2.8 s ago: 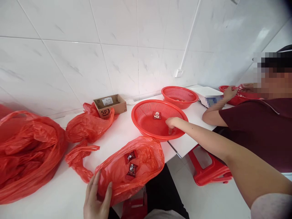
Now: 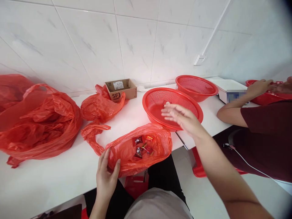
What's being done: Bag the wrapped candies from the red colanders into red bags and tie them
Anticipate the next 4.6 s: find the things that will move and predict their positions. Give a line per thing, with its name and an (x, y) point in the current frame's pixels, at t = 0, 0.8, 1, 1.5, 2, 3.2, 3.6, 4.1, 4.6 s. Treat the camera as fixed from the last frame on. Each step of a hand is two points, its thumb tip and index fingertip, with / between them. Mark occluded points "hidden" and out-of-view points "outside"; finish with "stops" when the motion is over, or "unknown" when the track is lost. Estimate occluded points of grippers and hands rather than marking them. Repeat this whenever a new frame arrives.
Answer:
red plastic bag: (138, 150) (139, 150) (139, 150) (139, 149) (139, 149) (137, 150) (140, 152) (128, 151) (95, 151)
dark red wrapped candy: (167, 106) (166, 107) (165, 105) (128, 147) (128, 147) (128, 147) (128, 147) hidden hidden
red candy with round white label: (167, 103) (167, 103) (167, 103) (167, 103) (166, 107) (126, 153) (126, 153) hidden hidden
left hand: (118, 160)/(110, 146) (119, 159)/(111, 146) (118, 159)/(110, 146) (118, 160)/(108, 148) (118, 159)/(109, 147) (119, 161)/(107, 148) (119, 164)/(110, 151) (78, 163)/(72, 158) unknown
right hand: (170, 111)/(164, 107) (164, 110)/(164, 107) (162, 101)/(157, 98) (144, 107)/(137, 105) (165, 111)/(161, 105) (154, 131)/(145, 128) (167, 145)/(168, 133) (163, 122)/(163, 113) (168, 64)/(166, 49)

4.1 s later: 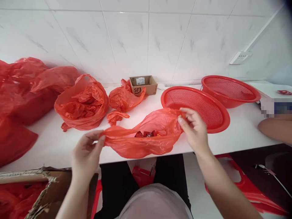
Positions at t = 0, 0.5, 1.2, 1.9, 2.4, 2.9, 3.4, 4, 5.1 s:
red plastic bag: (144, 137) (126, 121) (132, 134) (134, 140) (124, 146) (133, 149) (149, 141) (151, 143) (149, 149)
left hand: (105, 136)/(102, 132) (54, 59)/(52, 55) (87, 75)/(92, 69) (122, 106)/(131, 111) (134, 117)/(124, 126) (138, 110)/(144, 128) (142, 130)/(152, 130) (114, 117)/(123, 117) (134, 137)/(136, 147)
right hand: (181, 118)/(182, 109) (198, 56)/(199, 41) (181, 59)/(179, 51) (131, 93)/(130, 92) (120, 101)/(116, 97) (148, 110)/(145, 113) (162, 116)/(153, 110) (173, 121)/(167, 125) (163, 125)/(160, 129)

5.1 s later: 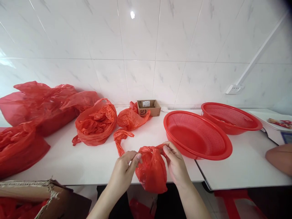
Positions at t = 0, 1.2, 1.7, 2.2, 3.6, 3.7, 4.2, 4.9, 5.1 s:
red plastic bag: (151, 168) (144, 166) (142, 164) (144, 167) (144, 163) (145, 163) (145, 163) (147, 164) (143, 148)
left hand: (138, 155)/(139, 166) (137, 165)/(135, 151) (138, 166)/(134, 154) (137, 167)/(134, 155) (137, 166)/(135, 170) (137, 167)/(135, 170) (140, 166)/(137, 169) (135, 161)/(139, 157) (134, 138)/(132, 145)
right hand: (165, 145)/(162, 150) (150, 161)/(149, 159) unknown

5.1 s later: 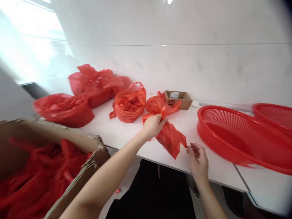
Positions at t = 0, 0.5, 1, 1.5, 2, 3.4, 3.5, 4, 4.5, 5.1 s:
red plastic bag: (168, 134) (43, 117) (28, 194) hidden hidden hidden hidden hidden hidden hidden
red plastic bag: (148, 121) (148, 121) (148, 121) (148, 121) (167, 126) (176, 143) (176, 142) (161, 137) (161, 139) (164, 145)
left hand: (167, 118)/(163, 125) (24, 97)/(17, 107) outside (133, 112)/(133, 111) (164, 118)/(161, 123) (175, 149)/(176, 137) (176, 149)/(179, 137) (144, 138)/(148, 132) (160, 157)/(163, 146) (162, 162)/(167, 148)
right hand: (189, 147)/(190, 144) (186, 149)/(187, 147) (183, 149)/(184, 147) (186, 148)/(181, 144) (186, 145)/(182, 142) (199, 145)/(193, 146) (200, 146)/(193, 144) (198, 145)/(200, 142) (180, 148)/(178, 146) (172, 137)/(172, 138)

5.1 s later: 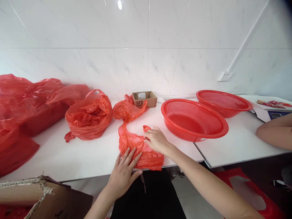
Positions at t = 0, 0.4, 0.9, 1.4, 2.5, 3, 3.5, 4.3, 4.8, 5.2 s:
red plastic bag: (139, 151) (141, 127) (142, 159) (142, 157) (160, 140) (138, 140) (139, 146) (170, 148) (190, 150) (205, 156)
red colander: (194, 120) (194, 120) (194, 120) (194, 120) (194, 120) (194, 120) (194, 120) (194, 120) (196, 116) (218, 118)
red colander: (224, 103) (224, 103) (224, 103) (224, 103) (224, 103) (224, 103) (224, 103) (222, 99) (229, 78) (188, 93)
left hand: (140, 171)/(141, 154) (125, 152)/(124, 138) (126, 154)/(122, 159) (136, 152)/(135, 153) (140, 141)/(142, 146) (107, 133)/(113, 129) (125, 144)/(122, 136) unknown
right hand: (145, 140)/(145, 141) (159, 137)/(157, 139) (151, 164)/(155, 168) (154, 148)/(148, 146) (150, 145)/(146, 145) (151, 143)/(146, 138) unknown

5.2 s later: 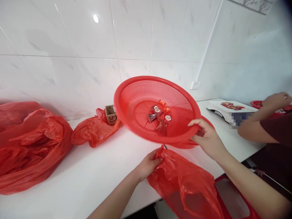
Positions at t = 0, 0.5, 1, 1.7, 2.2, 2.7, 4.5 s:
red plastic bag: (185, 186) outside outside outside (103, 217) outside (109, 196)
red colander: (192, 135) (188, 112) stops
red colander: (157, 111) (135, 156) (142, 150) (159, 142) stops
red patterned candy packet: (162, 128) (162, 128) (162, 128) (162, 128) (157, 140) (150, 156) (122, 189)
left hand: (164, 158)/(165, 149) (84, 195)/(86, 180) (79, 201)/(81, 185) (83, 201)/(83, 185) (84, 203)/(83, 183) (79, 202)/(80, 185) (73, 192)/(78, 175)
right hand: (188, 133)/(189, 126) (176, 178)/(176, 169) (172, 173)/(172, 163) (191, 150)/(189, 144) (164, 166)/(162, 157) (152, 160)/(147, 140) (161, 145)/(162, 142)

